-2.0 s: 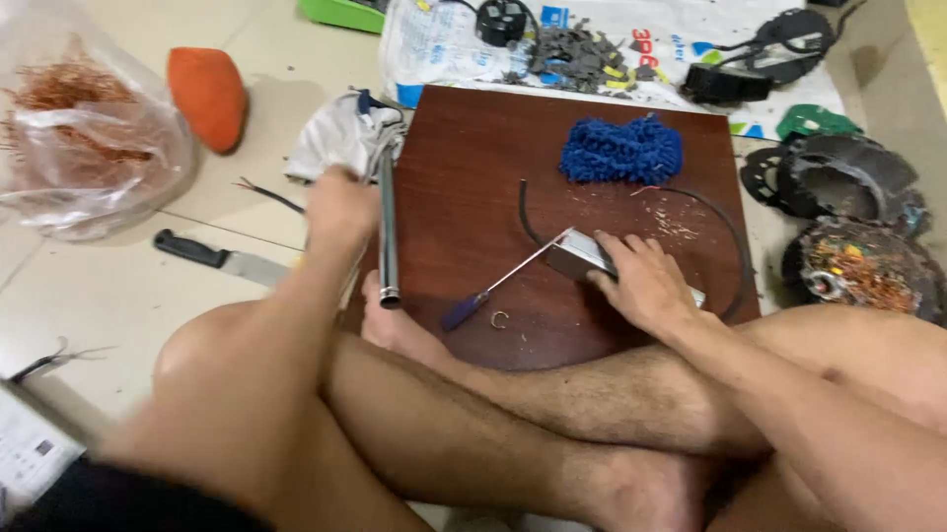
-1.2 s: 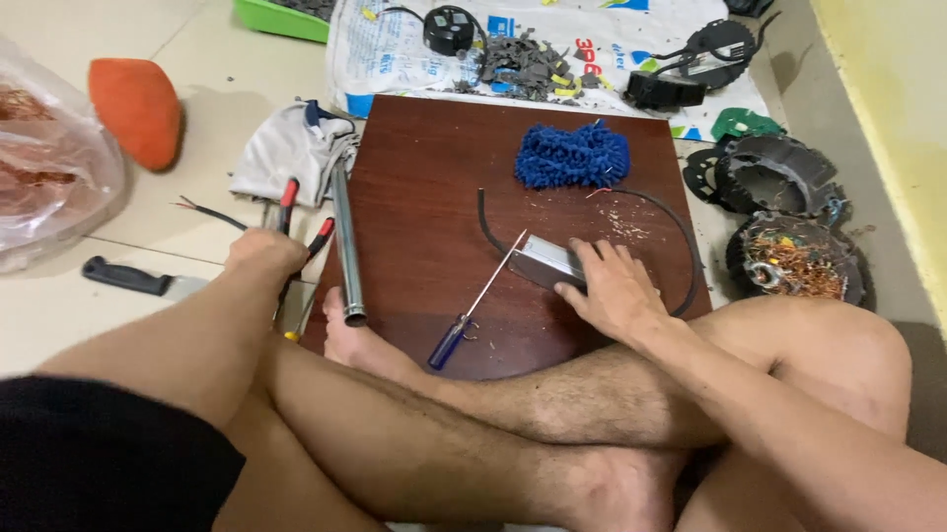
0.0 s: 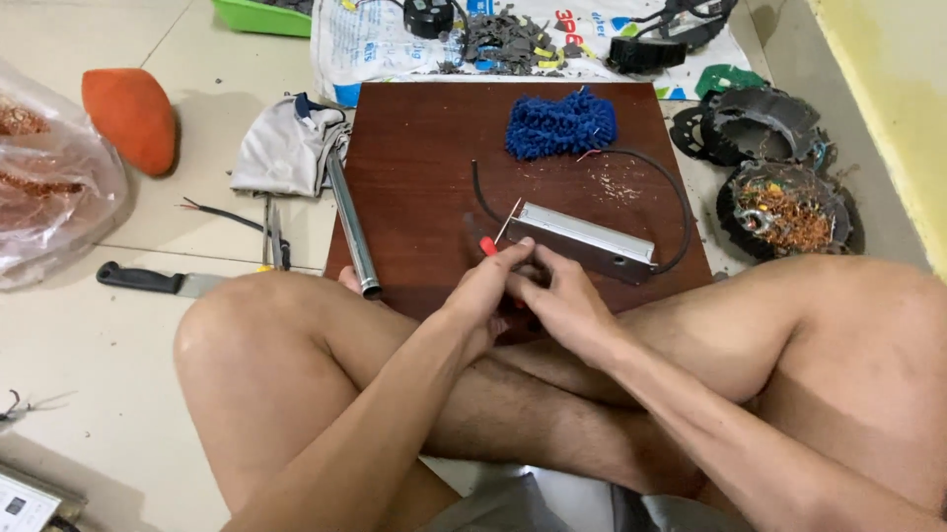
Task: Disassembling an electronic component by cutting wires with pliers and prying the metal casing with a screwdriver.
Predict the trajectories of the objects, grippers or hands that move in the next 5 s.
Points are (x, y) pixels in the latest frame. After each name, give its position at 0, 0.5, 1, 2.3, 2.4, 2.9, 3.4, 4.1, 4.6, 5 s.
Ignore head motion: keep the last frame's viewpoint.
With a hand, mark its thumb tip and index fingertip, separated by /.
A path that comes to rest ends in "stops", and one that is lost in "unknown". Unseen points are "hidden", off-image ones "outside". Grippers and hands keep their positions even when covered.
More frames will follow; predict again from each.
red and black pliers: (488, 251) (464, 242) (492, 249) (473, 265) (475, 264) (468, 270) (468, 262) (461, 260) (463, 265) (474, 265)
silver metal driver box with black cable: (583, 244) (565, 243) (572, 246) (560, 246) (561, 246) (555, 245) (556, 245) (549, 255) stops
left hand: (534, 235)/(523, 265) (438, 267)/(431, 241) (444, 270)/(441, 236) (428, 283)/(422, 260) (428, 281)/(421, 263) (440, 291)/(428, 282) (441, 293)/(429, 278) (415, 291)/(414, 273) (418, 289)/(416, 273) (433, 289)/(430, 270)
right hand: (494, 279)/(500, 258) (577, 259)/(568, 226) (573, 264)/(571, 236) (564, 261)/(558, 230) (562, 261)/(556, 227) (556, 259)/(546, 224) (559, 260)/(547, 222) (554, 270)/(549, 237) (546, 269)/(540, 235) (551, 269)/(549, 235)

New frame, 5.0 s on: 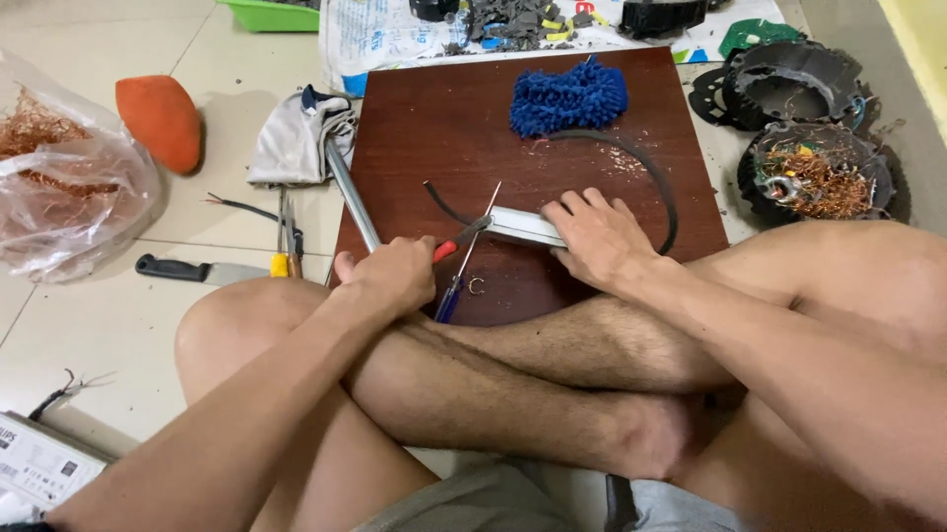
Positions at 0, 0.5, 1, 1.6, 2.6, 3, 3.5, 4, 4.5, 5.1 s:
red and black pliers: (447, 247) (411, 229) (422, 249) stops
blue-handled screwdriver: (463, 266) (463, 266) (479, 254) (436, 242) (472, 284) (473, 278) (499, 275) (504, 265) (506, 272) (498, 264)
silver metal driver box with black cable: (553, 233) (572, 221) (573, 223) (582, 219) (585, 245) (579, 246) (576, 247) (577, 241) stops
left hand: (429, 274)/(429, 256) (425, 241)/(394, 239) (486, 308)/(469, 276) (452, 249)/(451, 251) (466, 298)/(483, 289) (486, 289)/(497, 282) (510, 316)/(506, 281) (519, 300)/(520, 261) (510, 274)/(519, 260) (499, 303)/(503, 260)
right hand: (558, 253)/(555, 218) (574, 233)/(594, 207) (580, 216)/(587, 201) (568, 247)/(561, 215) (566, 259)/(568, 232) (566, 266)/(564, 233) (567, 262)/(573, 233) (571, 256)/(574, 231) stops

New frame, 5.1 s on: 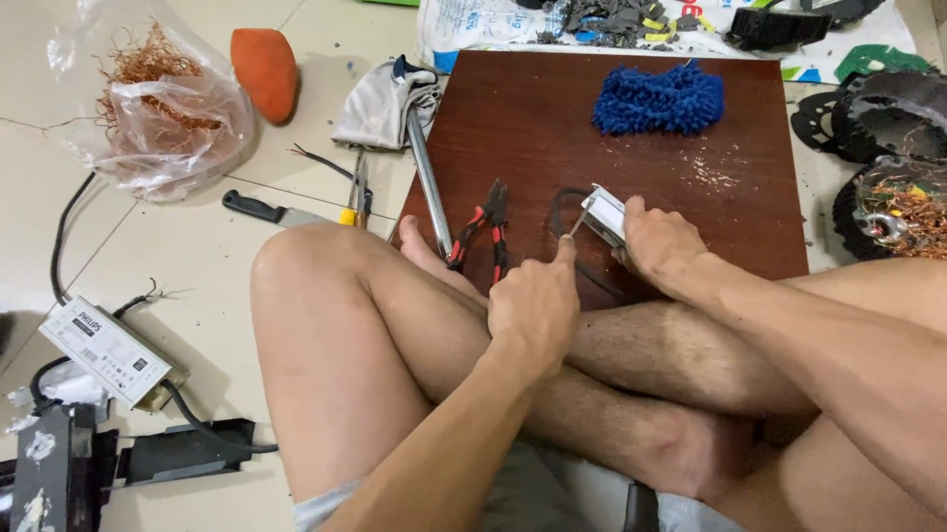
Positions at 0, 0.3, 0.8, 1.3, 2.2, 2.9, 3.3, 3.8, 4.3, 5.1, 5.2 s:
blue-handled screwdriver: (565, 242) (571, 265) (574, 267) (526, 202) (547, 263) (562, 258) (577, 260) (574, 250) (555, 251) (553, 248) (549, 246)
left hand: (550, 287)/(560, 246) (567, 286)/(570, 281) (562, 264)/(575, 288) (525, 205)/(505, 231) (539, 265)/(540, 283) (565, 261)/(557, 285) (567, 250)/(568, 274) (568, 239)/(564, 260) (555, 288)/(544, 275) (552, 249)/(536, 273) (551, 247)/(531, 269)
right hand: (623, 253)/(641, 227) (620, 253)/(636, 225) (618, 256)/(629, 231) (606, 264)/(616, 235) (615, 260)/(620, 234) (618, 255)/(627, 229) stops

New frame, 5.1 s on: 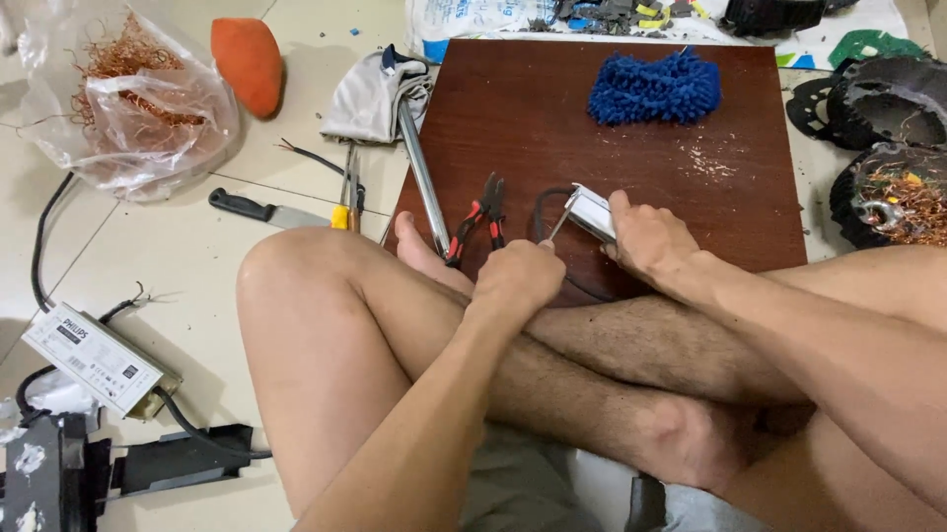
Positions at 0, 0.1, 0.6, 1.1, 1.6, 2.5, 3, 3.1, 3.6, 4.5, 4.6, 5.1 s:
red and black pliers: (482, 217) (482, 217) (482, 217) (482, 217) (482, 217) (482, 217) (482, 217) (482, 217) (482, 217) (482, 217) (482, 217) (507, 209)
blue-handled screwdriver: (547, 244) (544, 242) (549, 243) (556, 241) (553, 242) (554, 245) (560, 242) (561, 247) (553, 241) (437, 167) (438, 167) (432, 193)
silver metal driver box with black cable: (621, 232) (622, 232) (621, 231) (622, 228) (623, 229) (624, 230) (624, 230) (623, 230) (625, 231) (655, 234) stops
left hand: (547, 246)/(530, 270) (546, 244)/(525, 265) (545, 247)/(534, 277) (546, 246)/(556, 277) (559, 243)/(542, 272) (549, 236)/(552, 266) (549, 238)/(556, 264) (552, 237)/(554, 265) (550, 242)/(528, 270) (434, 189)/(423, 186) (436, 184)/(422, 177) (489, 223)/(462, 227)
right hand: (612, 249)/(623, 221) (612, 246)/(622, 220) (610, 247)/(623, 219) (609, 246)/(622, 220) (611, 246)/(622, 222) (613, 245)/(623, 223) (613, 247)/(625, 220) (615, 249)/(625, 220) (614, 246)/(624, 220) (639, 247)/(644, 222) stops

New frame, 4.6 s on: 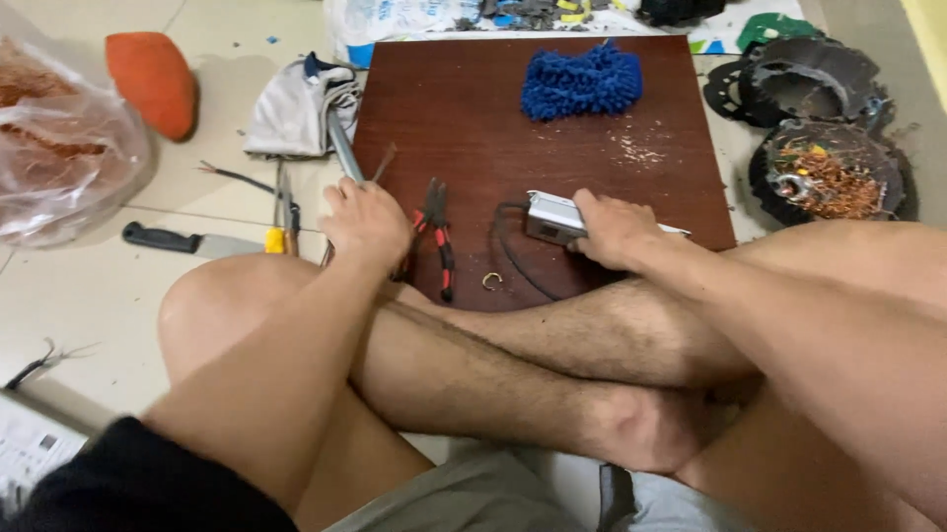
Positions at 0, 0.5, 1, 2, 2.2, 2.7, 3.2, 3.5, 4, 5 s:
red and black pliers: (431, 229) (434, 221) (487, 226) (524, 228) (521, 229) (432, 208) (432, 223) stops
blue-handled screwdriver: (373, 180) (369, 208) (369, 208) (369, 208) (369, 208) (369, 208) (369, 200) (447, 211) (488, 275) (507, 277)
silver metal driver box with black cable: (596, 226) (597, 228) (602, 232) (603, 232) (603, 231) (625, 215) (625, 221) (623, 232) (620, 234) (620, 240)
left hand: (376, 196)/(361, 190) (434, 231)/(408, 238) (473, 239)/(456, 237) (509, 240)/(489, 246) (514, 252)/(495, 254) (434, 223)/(410, 220) (363, 220)/(351, 217) (437, 233)/(414, 243) (474, 286)/(475, 289) (503, 298)/(517, 287)
right hand: (580, 241)/(583, 217) (584, 244)/(583, 220) (588, 249)/(586, 223) (595, 243)/(591, 221) (599, 245)/(592, 221) (617, 233)/(604, 204) (582, 251)/(599, 223) (558, 247)/(598, 228) (559, 243)/(577, 228) (569, 263)/(584, 234)

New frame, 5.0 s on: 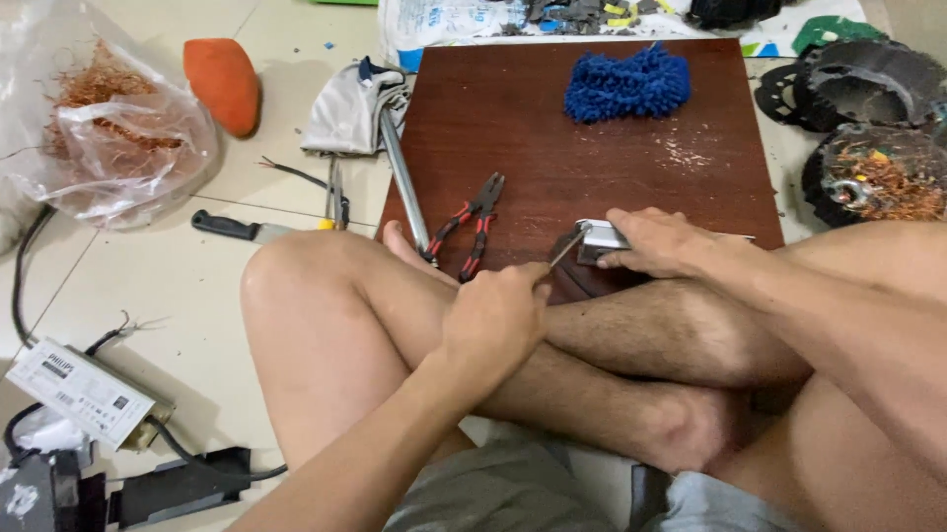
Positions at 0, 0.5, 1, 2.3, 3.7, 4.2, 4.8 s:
blue-handled screwdriver: (545, 272) (540, 262) (551, 263) (554, 258) (544, 267) (573, 256) (549, 259)
left hand: (538, 295)/(552, 285) (509, 296)/(536, 267) (525, 298)/(545, 263) (527, 289)/(536, 283) (535, 284)/(551, 278) (582, 298)/(571, 286) (546, 279)/(554, 268)

